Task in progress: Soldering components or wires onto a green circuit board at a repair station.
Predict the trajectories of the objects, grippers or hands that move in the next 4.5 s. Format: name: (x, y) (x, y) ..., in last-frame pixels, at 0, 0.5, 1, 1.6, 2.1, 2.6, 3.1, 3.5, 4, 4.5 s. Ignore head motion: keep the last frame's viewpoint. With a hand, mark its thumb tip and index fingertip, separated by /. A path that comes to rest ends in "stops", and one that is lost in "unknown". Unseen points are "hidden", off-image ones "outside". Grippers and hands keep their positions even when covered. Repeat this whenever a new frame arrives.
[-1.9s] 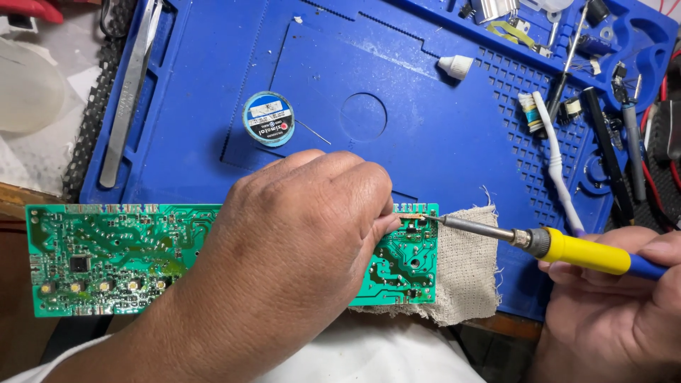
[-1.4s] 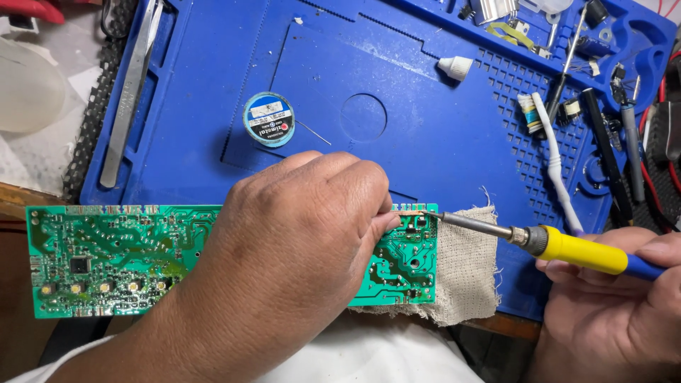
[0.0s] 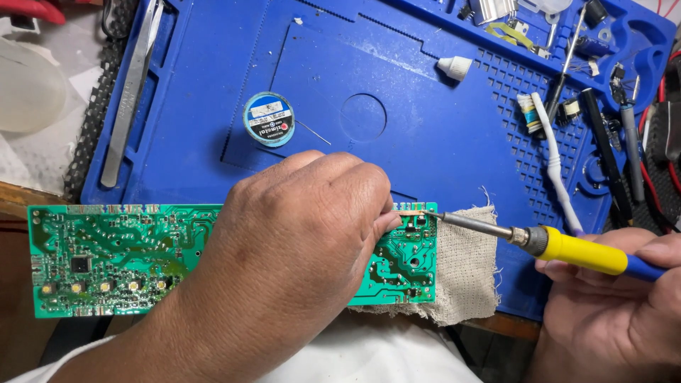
yellow and blue soldering iron: (563, 246) (564, 246) (561, 246) (557, 244) (558, 245) (555, 241) stops
left hand: (385, 219)/(374, 225) (383, 215)/(369, 226) (382, 217)/(363, 229) (386, 222)/(365, 224) stops
right hand: outside/(655, 248) outside/(657, 248) outside/(651, 248) outside/(644, 243) outside/(648, 246) (680, 284)/(642, 243) (677, 289)/(637, 243) (677, 289)/(637, 241) (675, 286)/(638, 242) (675, 283)/(640, 241)

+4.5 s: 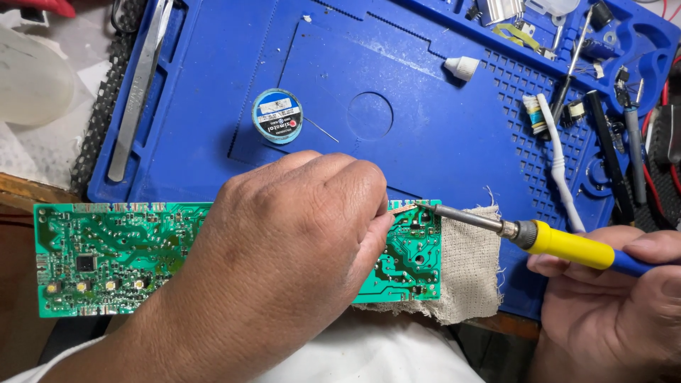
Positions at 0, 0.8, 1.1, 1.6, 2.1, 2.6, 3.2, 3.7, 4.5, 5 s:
yellow and blue soldering iron: (553, 240) (557, 242) (552, 243) (553, 245) (549, 246) (549, 245) (550, 243) (543, 239) stops
copper desoldering braid on blue spool: (402, 210) (403, 209) (401, 210) (401, 213) (401, 215) (399, 213) (396, 210) (389, 206) (399, 205) (397, 213)
left hand: (382, 221)/(362, 220) (384, 219)/(362, 223) (382, 220)/(360, 223) (381, 226)/(364, 221) (381, 228)/(363, 225) (378, 223)/(355, 228) (377, 224)/(356, 226) (374, 237)/(358, 227) (387, 234)/(371, 242) (385, 236)/(368, 240)
right hand: (677, 285)/(642, 243) outside/(647, 245) (679, 289)/(643, 247) outside/(642, 247) (680, 292)/(641, 246) (677, 296)/(639, 249) (678, 292)/(640, 247) (670, 291)/(631, 243) (663, 291)/(626, 245) (666, 285)/(625, 244)

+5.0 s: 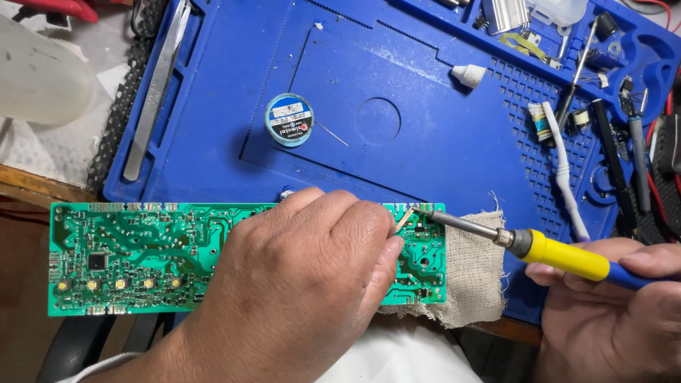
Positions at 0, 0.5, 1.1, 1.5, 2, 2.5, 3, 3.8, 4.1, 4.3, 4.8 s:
yellow and blue soldering iron: (548, 250) (549, 248) (551, 249) (552, 254) (545, 251) (550, 246) (548, 246) (560, 253) (572, 256) (574, 261) (577, 281)
copper desoldering braid on blue spool: (403, 220) (404, 217) (405, 221) (402, 221) (401, 221) (403, 211) hidden hidden (413, 212) (411, 222) (420, 236)
left hand: (391, 243)/(373, 247) (393, 241)/(374, 242) (390, 236)/(374, 241) (375, 236)/(363, 257) (379, 238)/(367, 259) (383, 233)/(377, 242) (386, 236)/(394, 218) (383, 249)/(408, 214) (389, 264)/(397, 223) (393, 257)/(397, 242) (393, 265)/(390, 265)
right hand: outside/(640, 256) (679, 302)/(642, 256) (679, 303)/(642, 258) (677, 305)/(639, 260) (671, 305)/(638, 259) (671, 297)/(639, 253) (670, 298)/(637, 252) outside/(647, 257) outside/(663, 262) outside/(664, 266) outside/(665, 288)

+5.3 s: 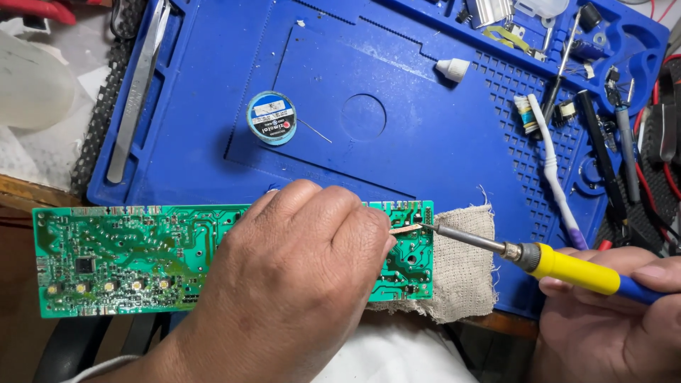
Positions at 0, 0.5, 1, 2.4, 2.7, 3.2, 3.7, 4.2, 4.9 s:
yellow and blue soldering iron: (557, 265) (559, 263) (562, 260) (559, 254) stops
right hand: outside/(651, 274) outside/(654, 272) outside/(654, 264) (677, 280)/(633, 252) (679, 278)/(634, 251) (679, 276)/(637, 250) (680, 281)/(638, 251) outside/(644, 251) outside/(644, 249)

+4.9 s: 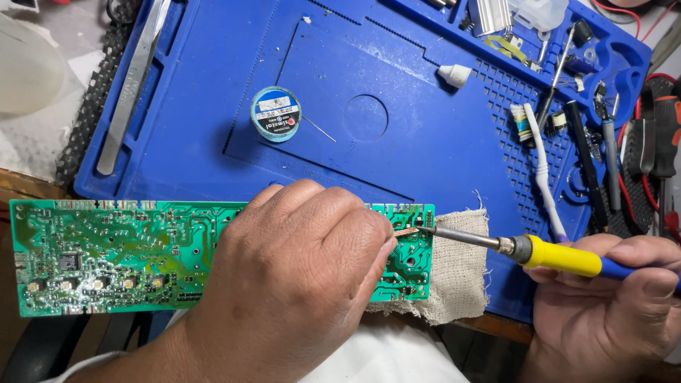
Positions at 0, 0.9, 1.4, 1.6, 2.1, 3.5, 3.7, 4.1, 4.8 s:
yellow and blue soldering iron: (548, 254) (551, 261) (550, 258) (548, 261) (546, 267) (547, 270) (551, 268) (551, 268) (536, 267)
long green circuit board: (223, 255) (223, 255) (223, 255) (223, 255) (223, 255) (223, 255) (223, 255) (223, 255) (276, 250)
copper desoldering braid on blue spool: (404, 232) (407, 229) (407, 229) (407, 228) (396, 233) (393, 214) (393, 213) (394, 214) (334, 99)
left hand: (387, 240)/(373, 251) (387, 243)/(377, 249) (386, 244)/(378, 248) (387, 245)/(377, 244) (373, 244)/(360, 256) (374, 232)/(359, 235) (372, 230)/(357, 234) (372, 232)/(362, 234) (260, 310)/(281, 199)
right hand: (668, 283)/(629, 252) (674, 308)/(637, 264) (673, 295)/(632, 259) (673, 300)/(630, 263) (672, 312)/(632, 274) (669, 318)/(634, 279) (672, 318)/(638, 278) (673, 319)/(639, 278) (643, 301)/(606, 269)

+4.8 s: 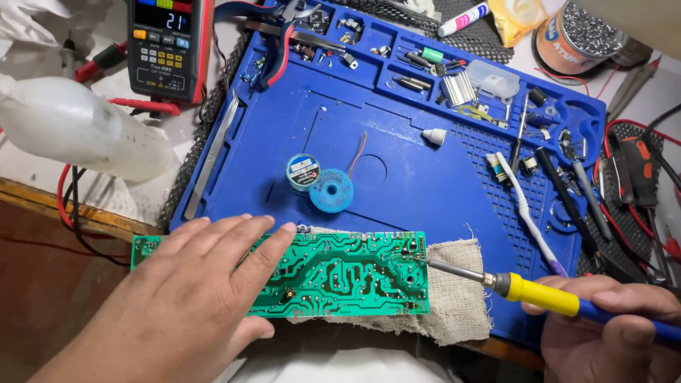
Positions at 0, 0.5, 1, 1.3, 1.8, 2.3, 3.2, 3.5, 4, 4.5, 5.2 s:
yellow and blue soldering iron: (537, 295) (521, 287) (488, 310) (490, 314) (494, 306) (494, 308) (495, 310) (499, 314) (500, 312) (500, 309) (498, 305)
long green circuit board: (279, 276) (292, 287) (305, 284) (309, 288) stops
left hand: (265, 332)/(284, 228) (311, 338)/(267, 242) (263, 270)/(282, 233) (264, 274)/(284, 232) (267, 278)/(286, 233) (264, 284)/(285, 235) (274, 281)/(288, 237) (326, 319)/(292, 240) (327, 320)/(294, 241) (328, 323)/(292, 241) (323, 326)/(293, 240)
right hand: (645, 335)/(610, 299) (588, 326)/(500, 313) (508, 354)/(489, 331) (546, 359)/(528, 337) (532, 335)/(516, 312) (517, 320)/(502, 295) (536, 357)/(523, 327) (512, 365)/(500, 334) (511, 364)/(502, 334) (528, 363)/(509, 330) (547, 357)/(510, 327)

